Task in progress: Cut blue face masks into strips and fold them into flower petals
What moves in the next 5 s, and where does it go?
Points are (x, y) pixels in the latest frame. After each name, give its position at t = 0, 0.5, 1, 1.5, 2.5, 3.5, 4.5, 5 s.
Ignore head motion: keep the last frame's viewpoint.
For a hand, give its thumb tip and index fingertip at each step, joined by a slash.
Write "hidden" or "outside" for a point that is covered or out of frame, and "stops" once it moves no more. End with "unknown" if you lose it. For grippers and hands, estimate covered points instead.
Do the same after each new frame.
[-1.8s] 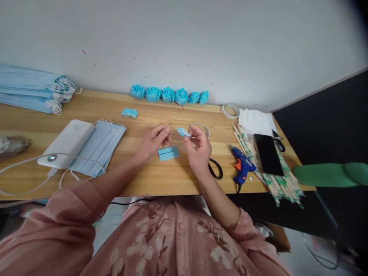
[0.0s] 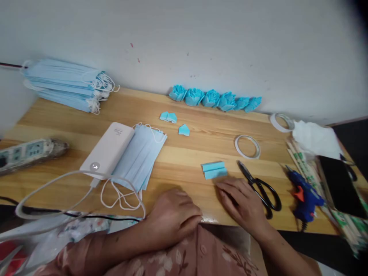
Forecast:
folded blue mask petal: (184, 130) (184, 130) (184, 130) (184, 130) (192, 144) (196, 144) stops
folded blue mask petal: (164, 117) (164, 117) (174, 127) (185, 139) stops
folded blue mask petal: (172, 118) (172, 118) (173, 119) (188, 138) (190, 143) (194, 143) stops
left hand: (202, 216)/(196, 222) (197, 205)/(194, 210) (167, 121)/(172, 109) (177, 139)/(188, 132) (178, 156)/(184, 144) (181, 156)/(184, 147) stops
right hand: (222, 191)/(217, 187) (219, 191)/(212, 187) (254, 173)/(241, 167) (249, 171)/(239, 165) (195, 142)/(193, 140) (196, 140)/(193, 134) stops

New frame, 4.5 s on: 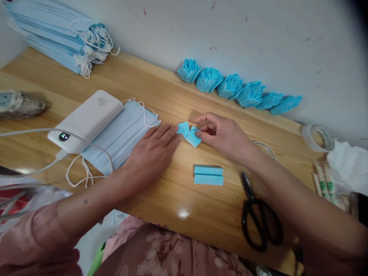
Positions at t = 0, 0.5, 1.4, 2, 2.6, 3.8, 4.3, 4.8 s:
folded blue mask petal: (194, 138) (194, 138) (199, 137) (206, 145) (204, 145) (204, 144) (208, 145) (208, 145)
left hand: (172, 147)/(180, 137) (172, 147)/(180, 139) (170, 148)/(185, 140) (175, 149)/(185, 140) (176, 149)/(185, 140) (176, 150)/(186, 140) (175, 149)/(187, 136) (189, 168)/(202, 154)
right hand: (196, 134)/(192, 126) (196, 133)/(192, 125) (198, 131)/(192, 132) (208, 143)/(208, 131) (208, 144)/(207, 133) (208, 142)/(206, 132) (226, 141)/(223, 127) (271, 212)/(267, 191)

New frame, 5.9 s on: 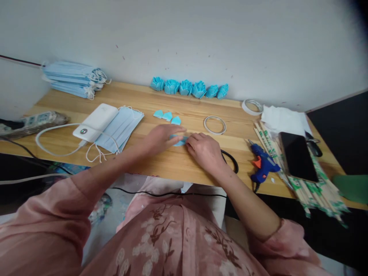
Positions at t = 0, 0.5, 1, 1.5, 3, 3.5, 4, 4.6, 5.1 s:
blue and white mask strip: (179, 141) (187, 124) (191, 119) (193, 117) (188, 120) (190, 122) stops
left hand: (181, 137)/(185, 131) (187, 120)/(185, 130) (188, 124)/(184, 127) (184, 115)/(182, 127) (186, 119)/(187, 129) (190, 121)/(188, 131) (190, 127)/(185, 131) stops
right hand: (190, 144)/(189, 147) (207, 118)/(195, 124) (198, 116)/(201, 127) (202, 115)/(201, 126) (197, 124)/(196, 127) (197, 123)/(200, 128) (196, 125)/(198, 129) (196, 125)/(196, 125) (195, 126)/(199, 121)

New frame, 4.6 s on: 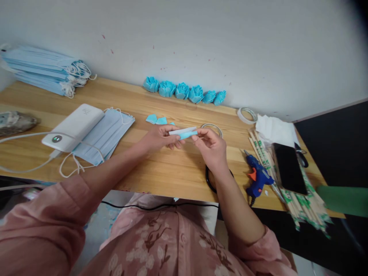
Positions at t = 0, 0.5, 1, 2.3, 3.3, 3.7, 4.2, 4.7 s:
left hand: (186, 138)/(183, 135) (186, 141)/(184, 138) (179, 131)/(179, 125) (178, 128)/(177, 134) (184, 133)/(179, 139) (184, 135)/(182, 141) (185, 139)/(179, 146) (185, 142)/(181, 146)
right hand: (193, 136)/(193, 135) (192, 136)/(196, 131) (189, 142)/(188, 127) (189, 144)/(180, 131) (186, 139)/(187, 141) stops

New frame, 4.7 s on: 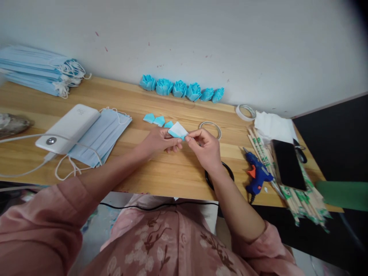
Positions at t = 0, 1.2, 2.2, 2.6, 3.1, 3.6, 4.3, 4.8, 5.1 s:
blue and white mask strip: (178, 131) (186, 137) (180, 141) (179, 140) (177, 141) (179, 142) (179, 127) (178, 123) (177, 121)
left hand: (184, 141)/(179, 145) (186, 138)/(179, 143) (179, 134)/(177, 142) (181, 133)/(173, 142) (179, 133)/(177, 139) (181, 136)/(179, 141) (176, 129)/(172, 133) (176, 126)/(172, 132) (176, 125)/(172, 132)
right hand: (187, 138)/(188, 140) (181, 141)/(184, 124) (190, 138)/(185, 139) (190, 139)/(181, 139) (188, 141)/(181, 139) (183, 139)/(182, 131) (234, 119)/(232, 110) (186, 127)/(187, 123) (179, 132)/(182, 133)

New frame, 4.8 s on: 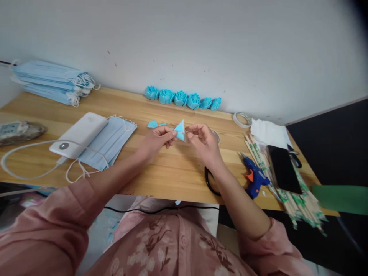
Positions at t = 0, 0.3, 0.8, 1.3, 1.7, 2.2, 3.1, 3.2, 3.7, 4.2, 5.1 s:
blue and white mask strip: (180, 130) (179, 129) (182, 131) (183, 135) (185, 138) (185, 137) (186, 140) (186, 141) (182, 133) (182, 132) (185, 136)
left hand: (178, 132)/(174, 138) (178, 132)/(174, 138) (180, 134)/(177, 140) (179, 137)/(175, 144) (184, 139)/(180, 144) (183, 141)/(181, 143) (184, 137)/(180, 145) (185, 140)/(181, 146) (178, 133)/(175, 142) (180, 134)/(177, 142) (182, 138)/(178, 145)
right hand: (187, 134)/(188, 130) (181, 138)/(183, 139) (185, 137)/(187, 140) (188, 132)/(188, 135) (185, 137)/(188, 141) (185, 137)/(189, 142) (187, 134)/(188, 129) (183, 137)/(185, 134) (190, 132)/(191, 137) (184, 138)/(186, 142) (186, 133)/(187, 139)

